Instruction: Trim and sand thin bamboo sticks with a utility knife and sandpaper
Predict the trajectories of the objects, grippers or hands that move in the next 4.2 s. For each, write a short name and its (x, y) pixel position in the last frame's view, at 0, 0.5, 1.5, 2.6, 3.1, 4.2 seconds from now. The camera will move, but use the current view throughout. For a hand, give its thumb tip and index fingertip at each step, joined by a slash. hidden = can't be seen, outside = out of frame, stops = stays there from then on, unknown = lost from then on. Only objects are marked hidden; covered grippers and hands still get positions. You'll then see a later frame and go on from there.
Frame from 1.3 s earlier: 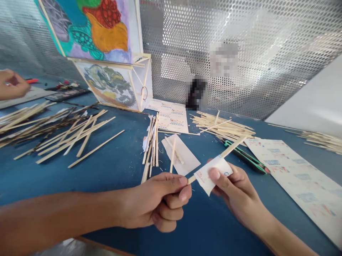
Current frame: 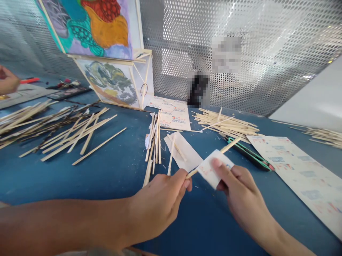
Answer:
thin flat bamboo stick: (209, 159) (206, 162) (206, 159) (206, 158) (209, 166) (216, 167)
small folded piece of sandpaper: (215, 169) (222, 161) (234, 146) (215, 161) (249, 154) (208, 183)
left hand: (186, 183)/(186, 191) (184, 184)/(184, 194) (185, 180)/(184, 194) (187, 178)/(185, 190) (184, 188)/(183, 197) (196, 174)/(186, 198)
right hand: (213, 160)/(225, 190) (221, 152)/(230, 181) (223, 146)/(238, 171) (216, 151)/(231, 173) (243, 148)/(260, 172) (203, 180)/(206, 199)

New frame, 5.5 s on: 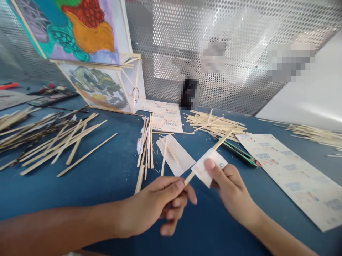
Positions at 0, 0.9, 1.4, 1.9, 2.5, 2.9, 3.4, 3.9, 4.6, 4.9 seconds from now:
thin flat bamboo stick: (206, 159) (197, 163) (195, 162) (196, 160) (197, 162) stops
small folded piece of sandpaper: (209, 167) (201, 170) (213, 148) (193, 175) (212, 152) (210, 158) (217, 151) (205, 166) (208, 159) (197, 177)
left hand: (188, 179)/(187, 202) (186, 181)/(181, 203) (188, 179)/(177, 201) (192, 182)/(180, 204) (189, 182)/(181, 203) (187, 183)/(181, 205) (189, 184)/(183, 207) (190, 183)/(183, 206) (187, 181)/(181, 203) (187, 181)/(180, 202)
right hand: (205, 163)/(214, 189) (198, 163)/(210, 188) (207, 151)/(216, 176) (199, 158)/(210, 183) (199, 160)/(212, 186) (209, 154)/(218, 181) (206, 157)/(219, 183) (205, 160)/(216, 183) (201, 160)/(213, 187) (199, 162)/(213, 188)

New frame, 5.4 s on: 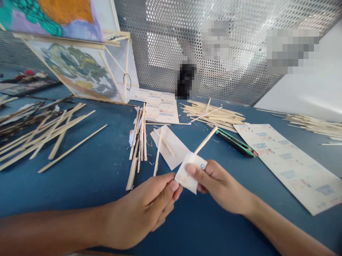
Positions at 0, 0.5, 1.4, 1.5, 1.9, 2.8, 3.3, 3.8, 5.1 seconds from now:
thin flat bamboo stick: (194, 154) (194, 154) (192, 149) (198, 152) (199, 153) (205, 169) (199, 167) (195, 170) (190, 163)
small folded piece of sandpaper: (190, 171) (204, 155) (205, 145) (199, 163) (202, 162) (279, 136) (264, 143) (263, 149) (237, 145)
left hand: (181, 176)/(175, 199) (182, 171)/(174, 200) (180, 167)/(169, 193) (181, 168)/(169, 194) (181, 169)/(169, 195) (175, 176)/(159, 193) (170, 165)/(167, 173) (167, 167)/(167, 170) (176, 173)/(167, 203)
right hand: (197, 151)/(212, 177) (204, 147)/(216, 173) (199, 149)/(211, 175) (201, 149)/(213, 174) (206, 145)/(218, 171) (284, 121)/(266, 157) (268, 132)/(254, 168) (269, 136)/(256, 180) (238, 139)/(221, 157)

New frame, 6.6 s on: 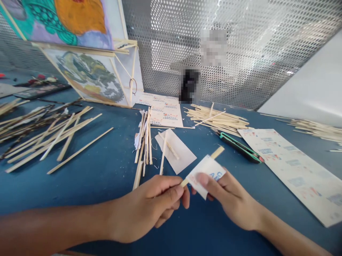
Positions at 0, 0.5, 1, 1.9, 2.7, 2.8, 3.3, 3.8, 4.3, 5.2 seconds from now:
thin flat bamboo stick: (200, 169) (202, 164) (198, 158) (198, 159) (199, 160) (200, 158) (201, 159) (205, 171) (200, 169) (201, 157)
small folded piece of sandpaper: (205, 176) (210, 169) (199, 168) (205, 162) (202, 170) (202, 167) (238, 138) (240, 144) (221, 163) (230, 145)
left hand: (187, 182)/(185, 207) (186, 174)/(170, 200) (187, 171)/(174, 194) (183, 175)/(183, 190) (188, 176)/(181, 193) (186, 174)/(178, 193) (185, 176)/(173, 199) (189, 183)/(179, 206) (185, 182)/(176, 204) (190, 177)/(178, 197)
right hand: (200, 176)/(194, 199) (201, 166)/(201, 190) (197, 169)/(202, 182) (203, 159)/(215, 176) (199, 167)/(208, 190) (202, 161)/(214, 185) (236, 134)/(242, 156) (240, 139)/(242, 162) (211, 165)/(218, 187) (221, 144)/(233, 167)

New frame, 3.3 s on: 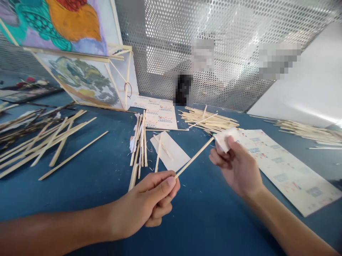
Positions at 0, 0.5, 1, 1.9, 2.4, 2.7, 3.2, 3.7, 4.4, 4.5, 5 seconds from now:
thin flat bamboo stick: (192, 159) (196, 170) (192, 169) (193, 158) (194, 167) (190, 158) (196, 168) (197, 169) (198, 178) (197, 176) (193, 168)
small folded piece of sandpaper: (226, 139) (227, 145) (211, 162) (218, 146) (193, 180) (218, 153) (228, 150) (233, 146) (228, 154) (226, 153) (219, 152)
left hand: (177, 176)/(167, 198) (181, 182)/(172, 205) (178, 181)/(170, 203) (182, 177)/(172, 196) (184, 180)/(175, 198) (181, 175)/(170, 193) (177, 180)/(172, 212) (180, 183)/(176, 209) (182, 186)/(178, 214) (181, 185)/(176, 211) (177, 178)/(168, 198)
right hand: (223, 136)/(229, 155) (226, 140)/(228, 161) (201, 164)/(209, 185) (210, 145)/(221, 165) (192, 179)/(206, 191) (217, 145)/(229, 167) (229, 147)/(226, 166) (240, 142)/(226, 158) (220, 154)/(223, 171) (217, 155)/(221, 174) (209, 161)/(225, 179)

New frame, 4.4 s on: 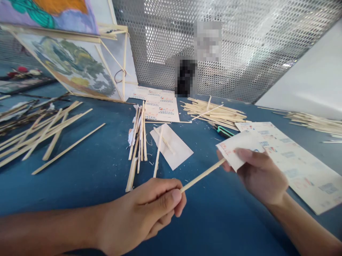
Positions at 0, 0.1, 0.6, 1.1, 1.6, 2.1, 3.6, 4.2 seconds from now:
thin flat bamboo stick: (203, 175) (201, 172) (197, 163) (203, 163) (197, 162) (191, 151) (190, 154) (206, 159)
small folded piece of sandpaper: (239, 149) (235, 147) (228, 146) (201, 176) (220, 155) (221, 143) (281, 112) (211, 153)
left hand: (184, 184)/(179, 214) (183, 183)/(178, 211) (178, 175)/(168, 196) (187, 179)/(175, 203) (183, 174)/(173, 201) (185, 170)/(170, 195) (181, 169)/(163, 193) (181, 175)/(184, 186)
right hand: (230, 148)/(232, 168) (226, 149)/(229, 170) (216, 157)/(233, 175) (196, 173)/(201, 198) (206, 155)/(213, 181) (225, 135)/(228, 161) (268, 114)/(276, 142) (210, 161)/(207, 187)

